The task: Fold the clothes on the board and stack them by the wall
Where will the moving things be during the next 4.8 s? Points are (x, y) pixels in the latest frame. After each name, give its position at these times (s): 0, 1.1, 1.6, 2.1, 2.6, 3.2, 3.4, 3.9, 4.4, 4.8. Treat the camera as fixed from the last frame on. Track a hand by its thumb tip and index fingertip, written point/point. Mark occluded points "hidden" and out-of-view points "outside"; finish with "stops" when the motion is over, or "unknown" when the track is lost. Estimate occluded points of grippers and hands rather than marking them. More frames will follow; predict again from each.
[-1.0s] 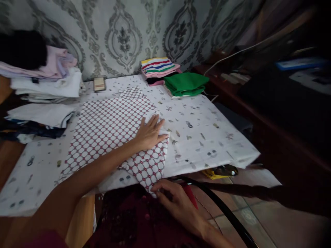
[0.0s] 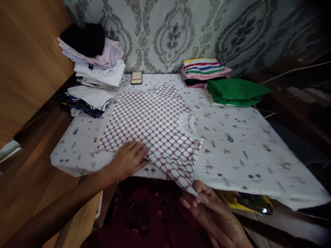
white shirt with red lattice pattern: (151, 126) (153, 124) (153, 126) (155, 127) (152, 124) (152, 130) (150, 129) (148, 129) (150, 134) (147, 137)
left hand: (146, 159)/(147, 150) (159, 161)/(170, 156) (171, 179)/(177, 166) (146, 168)/(149, 178) (136, 141)/(138, 128) (142, 112)/(141, 104) (131, 100)/(130, 94) (132, 93)/(131, 93) (124, 107)/(127, 108) (120, 108)/(125, 107)
right hand: (200, 194)/(198, 195) (208, 177)/(193, 166) (204, 188)/(187, 174) (193, 199)/(175, 189) (160, 156)/(156, 140) (167, 112)/(165, 105) (182, 96)/(178, 98) (176, 87)/(175, 85) (187, 113)/(185, 112) (185, 125)/(182, 123)

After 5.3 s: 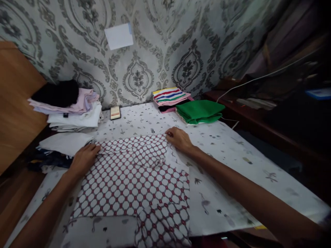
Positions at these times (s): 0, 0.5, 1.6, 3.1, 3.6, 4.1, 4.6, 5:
white shirt with red lattice pattern: (133, 180) (134, 180) (139, 183) (135, 183) (132, 183) (134, 180) (131, 183) (129, 163)
left hand: (93, 154)/(100, 151) (108, 145)/(111, 142) (132, 155)/(134, 157) (108, 151)/(104, 141) (105, 151)/(102, 142) (76, 222)/(86, 198) (75, 206)/(79, 200) (91, 171)/(87, 173)
right hand: (167, 135)/(165, 134) (148, 151)/(146, 149) (150, 158)/(152, 162) (148, 149)/(150, 136) (159, 147)/(161, 135) (194, 245)/(173, 229) (178, 222)/(168, 224) (166, 151)/(167, 160)

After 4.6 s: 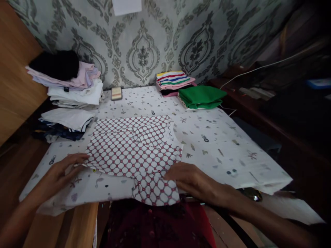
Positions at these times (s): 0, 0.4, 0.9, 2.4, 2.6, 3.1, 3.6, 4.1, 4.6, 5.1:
white shirt with red lattice pattern: (133, 150) (132, 136) (134, 136) (134, 135) (133, 136) (132, 135) (137, 134) (140, 134) (138, 134) (141, 134)
left hand: (83, 164)/(86, 161) (96, 139)/(92, 142) (98, 143)/(94, 142) (92, 141)/(96, 137) (109, 149)/(111, 138) (90, 141)/(91, 134) (95, 138)/(92, 142) (141, 133)/(143, 130) (161, 133)/(163, 126) (173, 146)/(176, 145)
right hand: (171, 177)/(162, 180) (166, 127)/(166, 136) (178, 147)/(175, 136) (150, 134)/(146, 131) (149, 134)/(146, 130) (154, 128)/(151, 125) (168, 118)/(168, 118) (185, 127)/(181, 128) (184, 156)/(184, 157) (183, 146)/(183, 143)

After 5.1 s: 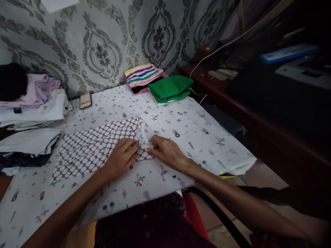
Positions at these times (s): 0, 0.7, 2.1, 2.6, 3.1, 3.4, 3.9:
white shirt with red lattice pattern: (101, 148) (103, 147) (107, 148) (103, 148) (106, 148) (110, 147) (110, 145)
left hand: (138, 153)/(141, 150) (143, 157)/(144, 160) (107, 153)/(105, 140) (79, 174)/(76, 158) (51, 154)/(57, 151) (59, 142)/(63, 141) (68, 136)/(69, 135)
right hand: (150, 149)/(150, 146) (143, 115)/(140, 116) (113, 144)/(109, 138) (113, 148)/(110, 139) (78, 166)/(80, 165) (52, 180)/(55, 178) (57, 172)/(56, 172)

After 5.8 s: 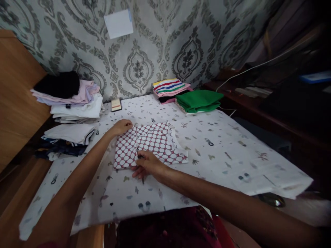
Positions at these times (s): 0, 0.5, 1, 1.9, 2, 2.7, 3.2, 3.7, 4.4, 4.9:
white shirt with red lattice pattern: (148, 145) (148, 145) (148, 144) (148, 145) (148, 146) (145, 146) (145, 146) (146, 146) (145, 146) (155, 143)
left hand: (132, 127)/(132, 128) (132, 124)/(133, 126) (133, 128)/(133, 128) (131, 126)/(135, 125) (132, 135)/(140, 135) (131, 136)/(132, 138) (133, 141)/(134, 133) (137, 164)/(132, 146) (122, 144)/(118, 146) (159, 130)/(152, 130)
right hand: (134, 163)/(133, 159) (135, 162)/(133, 158) (135, 162)/(132, 158) (139, 156)/(137, 159) (143, 145)/(140, 149) (136, 137)/(133, 136) (136, 132)/(132, 132) (127, 141)/(126, 133) (131, 134)/(125, 130) (163, 120)/(147, 124)

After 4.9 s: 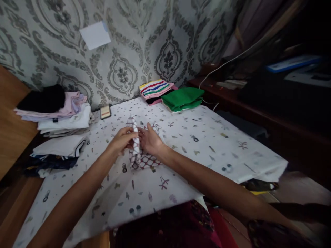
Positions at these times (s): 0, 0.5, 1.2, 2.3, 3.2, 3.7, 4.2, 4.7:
white shirt with red lattice pattern: (142, 147) (153, 146) (152, 144) (150, 146) (151, 149) (151, 149) (153, 147) (147, 148)
left hand: (142, 134)/(136, 134) (149, 139)/(149, 131) (158, 146)/(155, 136) (143, 133)/(143, 127) (136, 180)/(144, 167) (132, 187)/(139, 177) (139, 161)/(136, 164) (138, 151)/(133, 150)
right hand: (147, 123)/(133, 128) (151, 133)/(148, 125) (151, 131)/(147, 124) (147, 141)/(146, 131) (137, 133)/(138, 128) (137, 133)/(138, 128) (144, 130)/(145, 128) (157, 131)/(158, 128)

